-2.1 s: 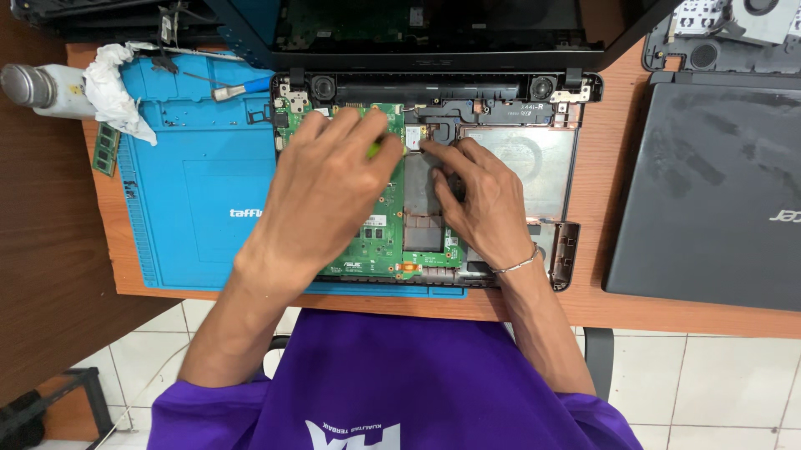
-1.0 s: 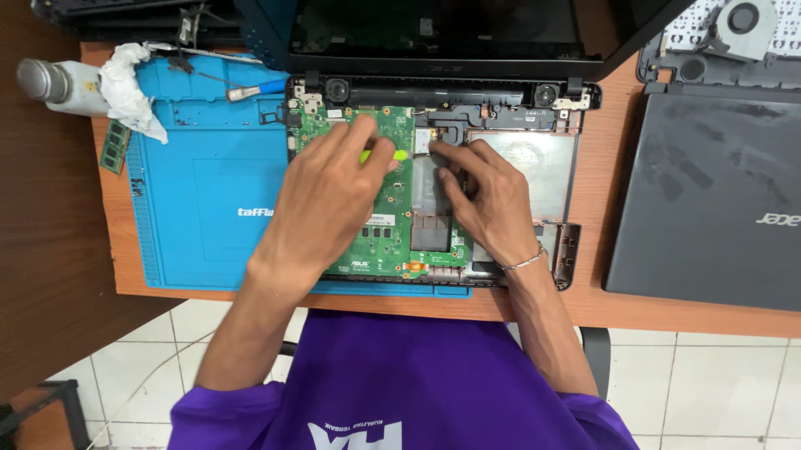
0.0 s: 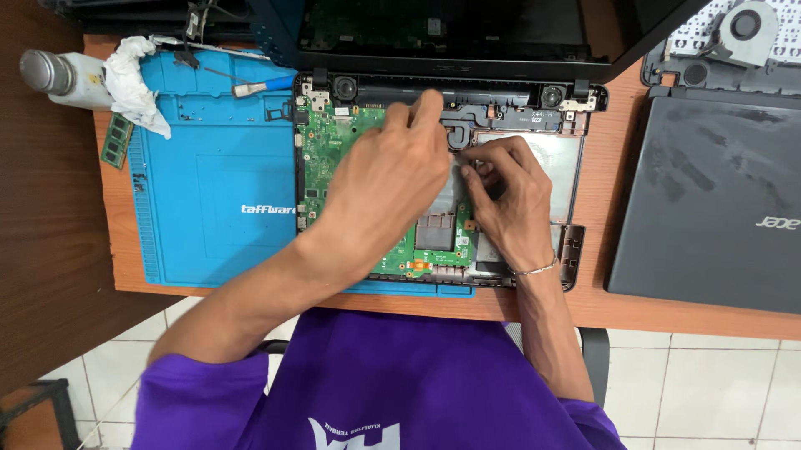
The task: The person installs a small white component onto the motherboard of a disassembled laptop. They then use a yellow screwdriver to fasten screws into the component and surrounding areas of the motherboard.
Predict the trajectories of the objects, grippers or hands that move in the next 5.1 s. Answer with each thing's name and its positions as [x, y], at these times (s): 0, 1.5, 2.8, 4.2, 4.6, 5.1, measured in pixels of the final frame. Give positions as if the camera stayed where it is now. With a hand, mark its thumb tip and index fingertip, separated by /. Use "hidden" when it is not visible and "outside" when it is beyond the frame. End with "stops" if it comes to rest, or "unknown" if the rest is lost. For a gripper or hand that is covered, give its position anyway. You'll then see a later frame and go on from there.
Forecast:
yellow screwdriver: hidden hidden hidden [406, 144] [307, 167] [215, 205]
left hand: [408, 151]/[406, 144] [408, 141]/[402, 131] [412, 158]/[413, 152] [398, 146]/[396, 136] [295, 175]/[290, 170] [205, 213]/[204, 211]
right hand: [464, 169]/[464, 153] [468, 166]/[473, 145] [470, 167]/[474, 149] [470, 172]/[468, 151] [467, 182]/[444, 152] [330, 188]/[327, 176]

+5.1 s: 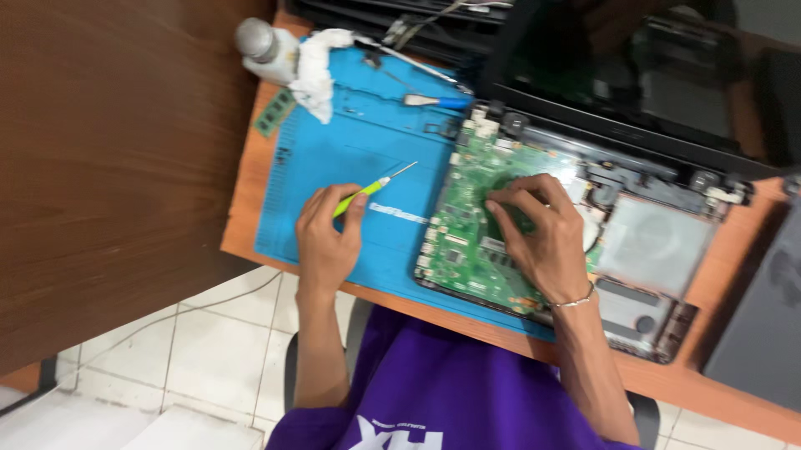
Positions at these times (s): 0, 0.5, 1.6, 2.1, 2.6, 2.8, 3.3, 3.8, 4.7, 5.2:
yellow screwdriver: [372, 189] [319, 152] [319, 141] [322, 141] [318, 130] [318, 130] [322, 144] [339, 162] [454, 202] [495, 220]
tiny metal screw: hidden hidden hidden hidden hidden [360, 108] [360, 108] [379, 123] [509, 181] [551, 211]
left hand: [362, 193]/[358, 191] [316, 164]/[311, 157] [317, 154]/[309, 144] [319, 154]/[311, 144] [315, 141]/[307, 133] [314, 142]/[307, 133] [314, 157]/[310, 150] [333, 170]/[329, 164] [445, 204]/[440, 198] [485, 222]/[483, 211]
right hand: [491, 207]/[493, 195] [400, 140]/[396, 118] [376, 122]/[356, 94] [375, 117]/[354, 91] [368, 117]/[358, 93] [369, 117]/[359, 92] [362, 120]/[362, 103] [379, 135]/[379, 120] [507, 183]/[508, 176] [544, 212]/[547, 201]

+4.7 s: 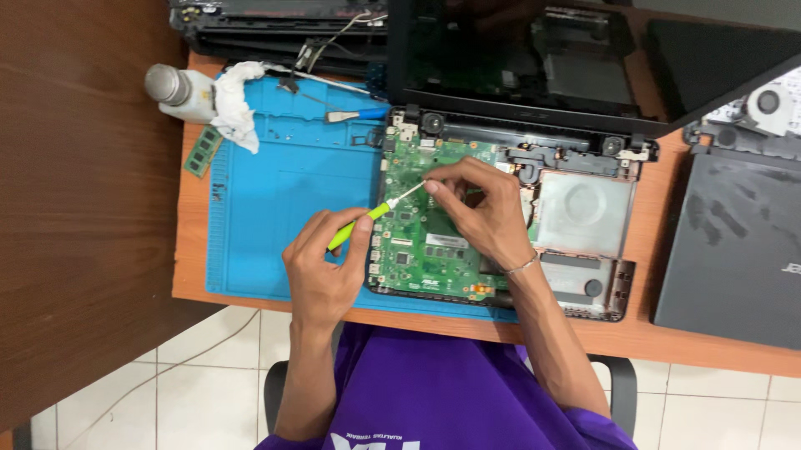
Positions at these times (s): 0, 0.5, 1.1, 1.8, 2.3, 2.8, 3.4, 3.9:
yellow screwdriver: [377, 212] [419, 222] [446, 221] [467, 179] [504, 164] [509, 162] [513, 161] hidden
tiny metal screw: [425, 181] [472, 201] [499, 205] hidden hidden hidden hidden hidden
left hand: [368, 217]/[364, 212] [410, 225]/[406, 215] [436, 227]/[432, 215] [456, 186]/[453, 176] [499, 169]/[491, 160] [506, 165]/[491, 161] [502, 164]/[496, 158] [490, 169]/[507, 158]
right hand: [425, 184]/[425, 176] [469, 203]/[469, 192] [492, 213]/[494, 201] [507, 213]/[510, 191] stops

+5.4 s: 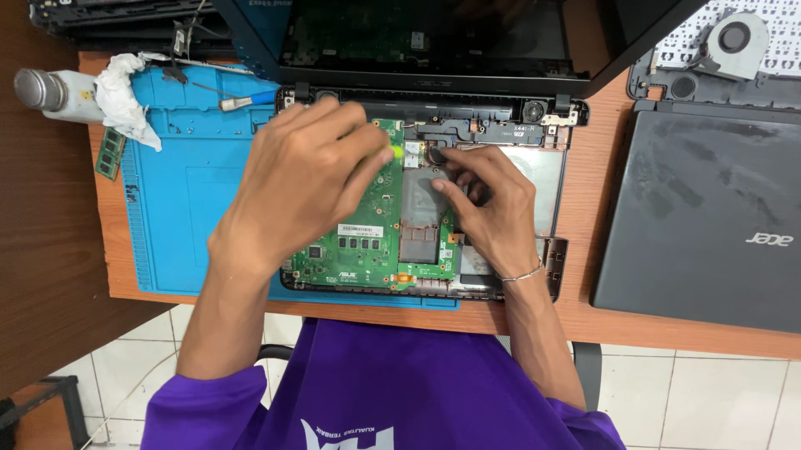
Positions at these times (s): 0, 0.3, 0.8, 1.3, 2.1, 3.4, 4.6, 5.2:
yellow screwdriver: [396, 151] [399, 142] [403, 141] [408, 144] [422, 162] [387, 128] [389, 128] [400, 130]
left hand: [388, 156]/[372, 152] [395, 143]/[375, 142] [401, 143]/[384, 140] [402, 144]/[385, 143] [416, 171]/[402, 158] [390, 140]/[389, 139] [392, 140]/[390, 142] [393, 141]/[397, 139]
right hand: [435, 184]/[443, 151] [433, 187]/[442, 152] [432, 188]/[441, 153] [433, 185]/[439, 150] [445, 170]/[446, 157] [434, 184]/[445, 149] stops

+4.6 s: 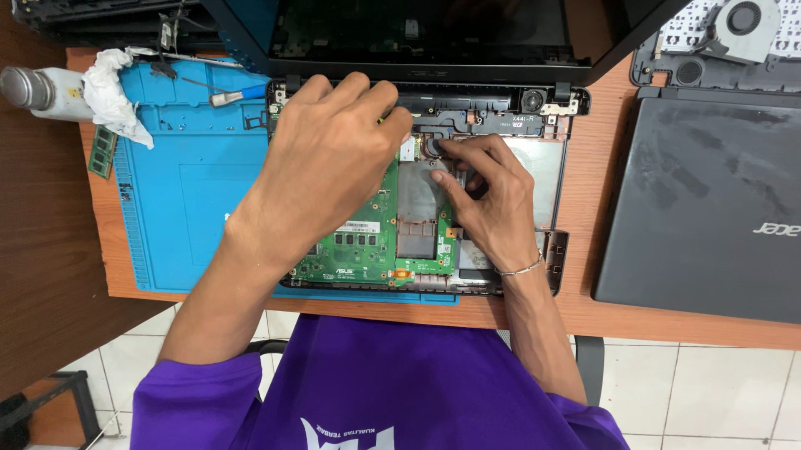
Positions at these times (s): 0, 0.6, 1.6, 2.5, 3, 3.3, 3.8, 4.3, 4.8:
yellow screwdriver: [380, 121] [392, 123] [423, 153] [420, 163] [418, 164] [417, 162] stops
left hand: [384, 133]/[381, 135] [385, 135]/[389, 133] [415, 157]/[397, 150] [408, 165]/[395, 157] [408, 168]/[397, 157] [407, 166]/[394, 157] [408, 167]/[397, 155] [411, 168]/[397, 157] [407, 162]/[392, 155]
right hand: [433, 176]/[442, 141] [434, 176]/[443, 143] [440, 168]/[445, 153] [443, 170]/[457, 158] [445, 172]/[458, 158] [445, 172]/[458, 156] [448, 168]/[455, 153] [443, 170]/[449, 154] [437, 175]/[447, 144]

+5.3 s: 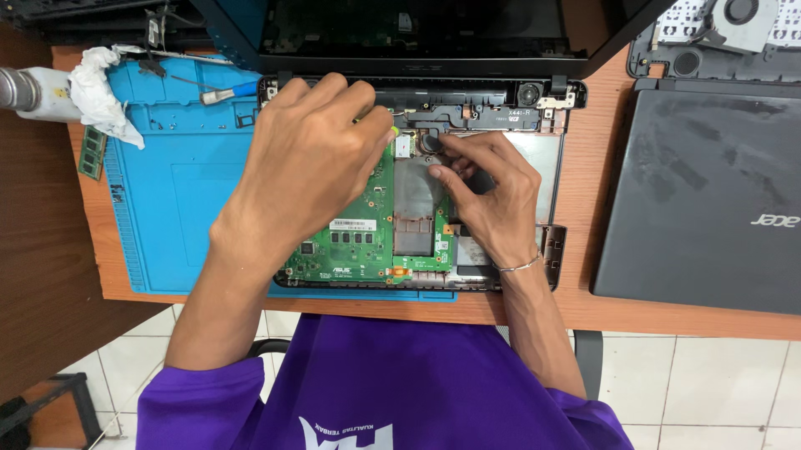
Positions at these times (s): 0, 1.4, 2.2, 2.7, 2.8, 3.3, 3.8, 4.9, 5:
yellow screwdriver: [393, 131] [393, 130] [341, 129] [325, 160] [327, 160] [330, 162] [298, 183] [157, 195] [156, 194]
left hand: [388, 132]/[366, 135] [390, 131]/[367, 134] [333, 133]/[322, 130] [317, 161]/[312, 151] [317, 161]/[314, 151] [323, 164]/[318, 156] [292, 189]/[286, 175] [155, 206]/[148, 195] [156, 205]/[146, 194]
right hand: [426, 164]/[438, 125] [427, 160]/[437, 124] [427, 173]/[436, 140] [429, 175]/[411, 149] [430, 176]/[413, 153] [426, 173]/[419, 159] [373, 181]/[377, 149] [188, 143]/[177, 133] [208, 134]/[189, 125]

